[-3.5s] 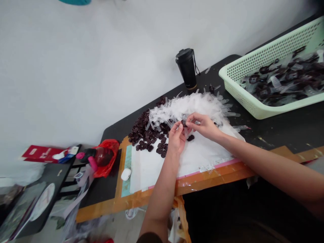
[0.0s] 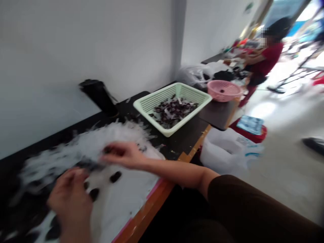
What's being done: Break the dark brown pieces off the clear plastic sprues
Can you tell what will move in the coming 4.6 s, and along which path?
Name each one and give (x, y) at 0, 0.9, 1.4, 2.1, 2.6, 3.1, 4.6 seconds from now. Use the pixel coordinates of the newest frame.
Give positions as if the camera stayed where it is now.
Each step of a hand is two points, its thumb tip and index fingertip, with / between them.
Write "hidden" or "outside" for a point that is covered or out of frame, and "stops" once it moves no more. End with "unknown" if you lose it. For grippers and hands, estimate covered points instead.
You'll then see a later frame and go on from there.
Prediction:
dark brown plastic piece: (115, 177) (102, 173) (98, 173) (97, 172) (100, 172) (100, 170) (101, 169)
clear plastic strip: hidden (119, 158) (112, 160) (105, 165) (104, 169) stops
left hand: (83, 172)/(79, 173) (102, 174)/(101, 177) (94, 176)/(94, 180) (99, 174)/(96, 165) (100, 174)/(99, 166) (100, 173)/(98, 166) (106, 174)/(98, 168)
right hand: (103, 159)/(105, 151) (124, 158)/(121, 159) (111, 158)/(114, 160) (106, 163)/(112, 161) (106, 169)/(108, 170) (106, 170)/(107, 170) (109, 170)/(109, 171)

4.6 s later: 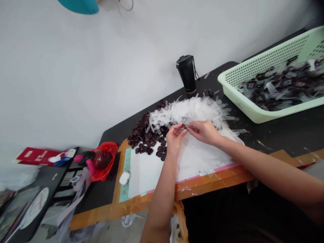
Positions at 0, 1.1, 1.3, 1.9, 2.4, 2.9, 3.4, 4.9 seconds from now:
left hand: (188, 131)/(183, 125) (185, 129)/(184, 130) (182, 127)/(181, 127) (185, 128)/(185, 129) (182, 127)/(181, 129) (186, 129)/(182, 128) stops

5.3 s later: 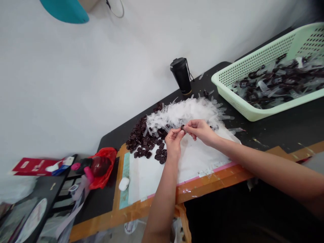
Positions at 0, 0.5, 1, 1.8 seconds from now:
dark brown plastic piece: (182, 128) (182, 131) (187, 132) hidden
left hand: (184, 131)/(181, 132) (180, 130)/(181, 134) (174, 129)/(175, 133) (205, 200)/(194, 193)
right hand: (183, 127)/(187, 131) (183, 132)/(184, 130) (185, 136)/(188, 136) unknown

